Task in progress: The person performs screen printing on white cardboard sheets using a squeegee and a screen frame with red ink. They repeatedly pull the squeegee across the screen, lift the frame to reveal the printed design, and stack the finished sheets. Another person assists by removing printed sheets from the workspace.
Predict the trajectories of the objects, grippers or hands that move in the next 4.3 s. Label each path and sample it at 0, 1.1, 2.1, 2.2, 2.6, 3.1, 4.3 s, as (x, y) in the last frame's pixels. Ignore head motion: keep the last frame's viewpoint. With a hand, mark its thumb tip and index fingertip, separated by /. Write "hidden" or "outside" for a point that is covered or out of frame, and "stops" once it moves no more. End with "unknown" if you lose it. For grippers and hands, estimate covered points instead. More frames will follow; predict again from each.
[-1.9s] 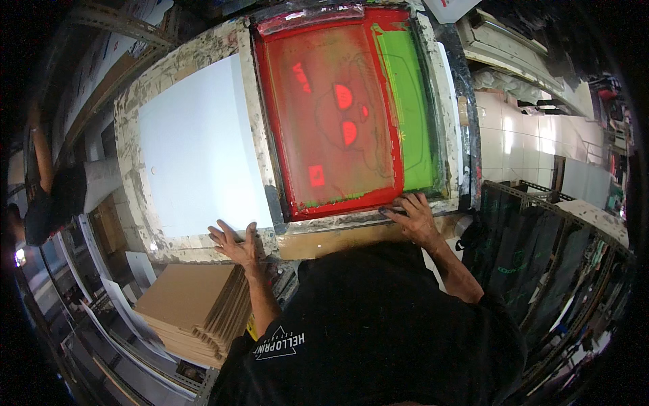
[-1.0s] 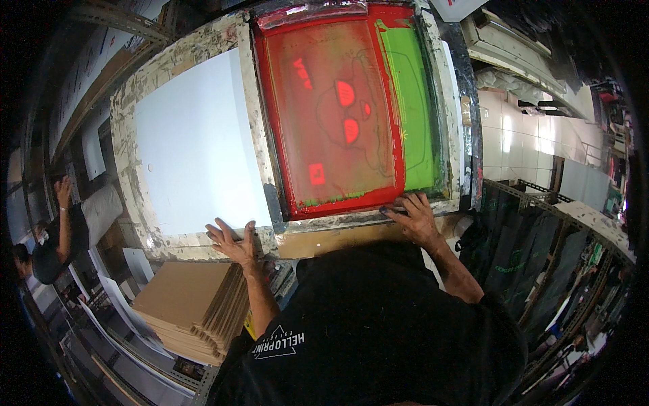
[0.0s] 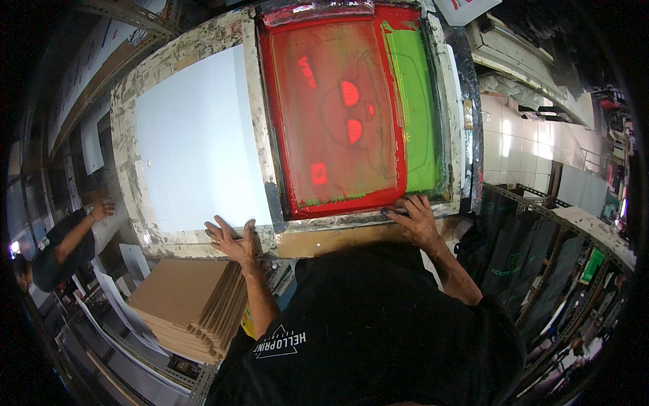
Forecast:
ink-stained squeegee: (318, 12) (318, 12) (314, 8) (312, 8) (325, 19) (353, 189) (320, 13)
left hand: (252, 220)/(216, 215) (273, 231)/(228, 221) (302, 230)/(272, 213) (303, 231)/(273, 214) (305, 228)/(275, 212) (306, 221)/(273, 205) (307, 229)/(278, 212)
right hand: (403, 229)/(386, 212) (410, 218)/(395, 206) (320, 6)/outside (317, 4)/outside (326, 25)/(310, 12) (351, 198)/(329, 180) (325, 19)/outside

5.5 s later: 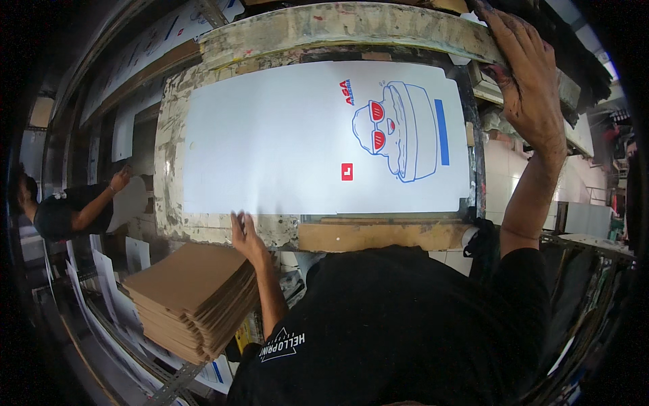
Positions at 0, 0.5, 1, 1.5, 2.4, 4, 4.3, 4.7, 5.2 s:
screen printing frame with red and green mesh: (360, 30) (364, 27) (369, 23) (396, 20) hidden hidden hidden outside outside
white cardboard sheet with cartoon print: (185, 276) (185, 276) (185, 276) (185, 276) (186, 286) (191, 203) (240, 192) (293, 166) (318, 144)
left hand: (246, 215)/(232, 211) (240, 233)/(228, 234) (245, 216)/(233, 214) (259, 205)/(245, 195) (174, 295)/(159, 308) (271, 202)/(256, 187) (384, 173)/(370, 160) (328, 156)/(298, 136) (332, 146)/(304, 116)
right hand: (496, 65)/(488, 7) (499, 58)/outside (497, 57)/outside (488, 41)/outside unknown

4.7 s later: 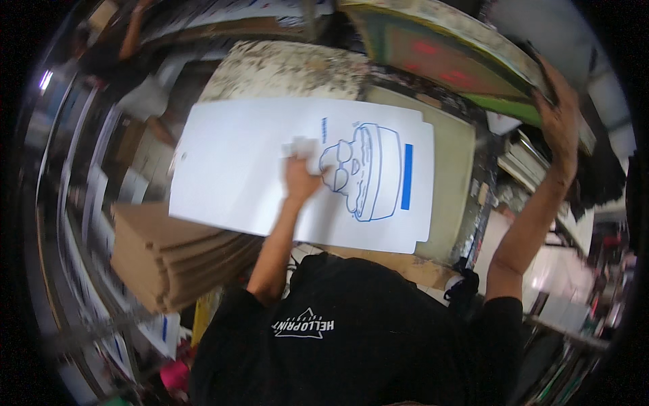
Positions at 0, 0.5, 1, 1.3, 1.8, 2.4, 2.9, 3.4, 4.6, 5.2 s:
screen printing frame with red and green mesh: (451, 59) (452, 56) (407, 58) (390, 72) (384, 152) (388, 164) (387, 162) (386, 164) (382, 166) (382, 166)
white cardboard sheet with cartoon print: (302, 171) (332, 158) (335, 156) (341, 161) (262, 132) (271, 135) (271, 133) (272, 132) hidden hidden
left hand: (333, 172)/(314, 147) (341, 165)/(328, 132) (346, 160)/(336, 127) (348, 160)/(339, 128) (292, 169)/(281, 152) (275, 199)/(253, 184) (277, 204)/(253, 185) (277, 208)/(251, 186) unknown
right hand: (535, 86)/(538, 55) (534, 103)/(538, 66) (492, 98)/(498, 51) (462, 107)/(471, 57) (402, 235)/(403, 207) (381, 250)/(379, 234) (382, 249)/(377, 235) (381, 252)/(377, 237) (373, 260)/(374, 240) (371, 263)/(374, 240)

